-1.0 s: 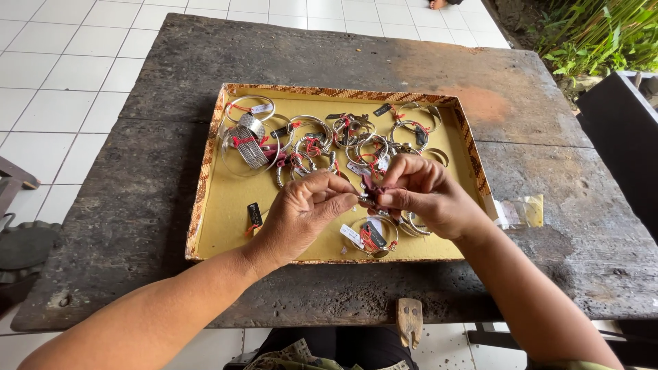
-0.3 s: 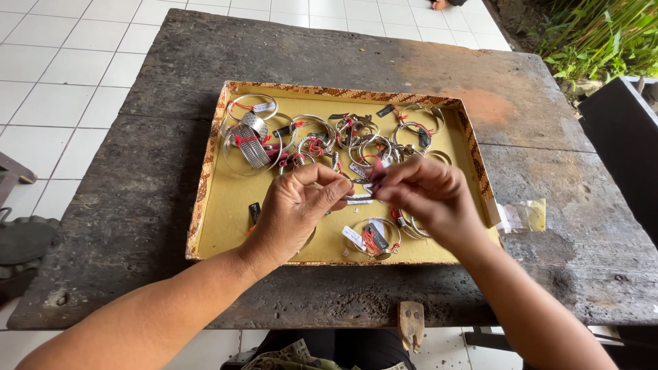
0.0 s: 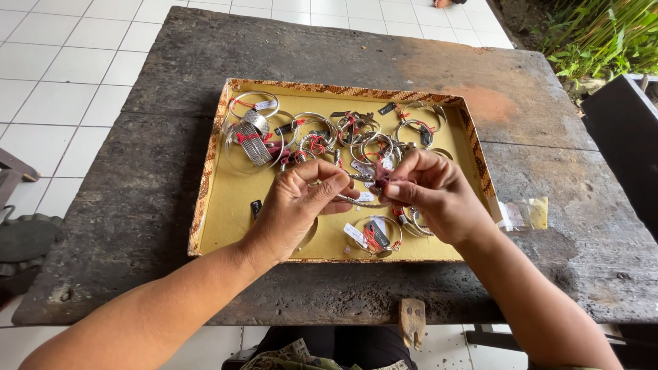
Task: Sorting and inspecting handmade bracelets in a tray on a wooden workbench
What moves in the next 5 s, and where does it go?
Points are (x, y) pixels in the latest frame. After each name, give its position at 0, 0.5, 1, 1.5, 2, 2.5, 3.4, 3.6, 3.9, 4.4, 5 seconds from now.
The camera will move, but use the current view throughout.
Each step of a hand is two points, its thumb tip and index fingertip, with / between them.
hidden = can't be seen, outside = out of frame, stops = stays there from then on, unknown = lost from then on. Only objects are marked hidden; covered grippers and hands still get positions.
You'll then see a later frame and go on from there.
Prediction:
twisted silver bracelet: (360, 191) (352, 188) (361, 191) (364, 195) (357, 197) (365, 194) (377, 229) (377, 235) (378, 219) (376, 198) (365, 213)
maroon polishing cloth: (382, 180) (383, 175) (383, 181) (389, 192) (378, 195) (384, 201) (390, 241) (386, 245) (393, 227) (390, 208) (378, 227)
left hand: (347, 175)/(352, 179) (336, 167)/(343, 171) (345, 179)/(352, 185) (358, 193)/(361, 185) (363, 202)/(365, 191) (358, 190)/(361, 185) (369, 230)/(372, 242) (373, 232)/(376, 242) (368, 215)/(378, 225) (374, 195)/(384, 201) (372, 212)/(376, 216)
right hand: (386, 190)/(391, 186) (379, 184)/(387, 182) (381, 193)/(383, 186) (383, 197)/(387, 191) (373, 208)/(378, 199) (376, 202)/(374, 205) (395, 230)/(393, 244) (388, 232)/(390, 246) (394, 217)/(397, 228) (384, 200)/(387, 211) (372, 213)/(380, 228)

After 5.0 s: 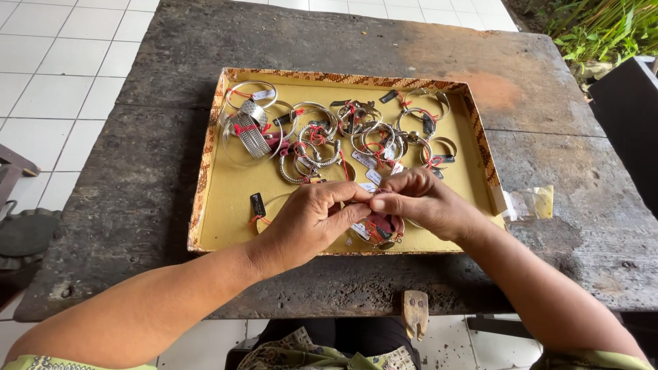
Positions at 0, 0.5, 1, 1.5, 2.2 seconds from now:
twisted silver bracelet: (368, 205) (377, 193) (377, 183) (380, 200) (380, 186)
maroon polishing cloth: (381, 219) (379, 203) (382, 196) (387, 185) (367, 176)
left hand: (375, 204)/(379, 208) (355, 193)/(370, 197) (352, 183)/(368, 186) (374, 209)/(378, 222) (373, 204)/(379, 207)
right hand: (375, 205)/(383, 219) (399, 189)/(391, 207) (405, 191)/(395, 204) (379, 183)/(379, 171) (361, 184)/(357, 195)

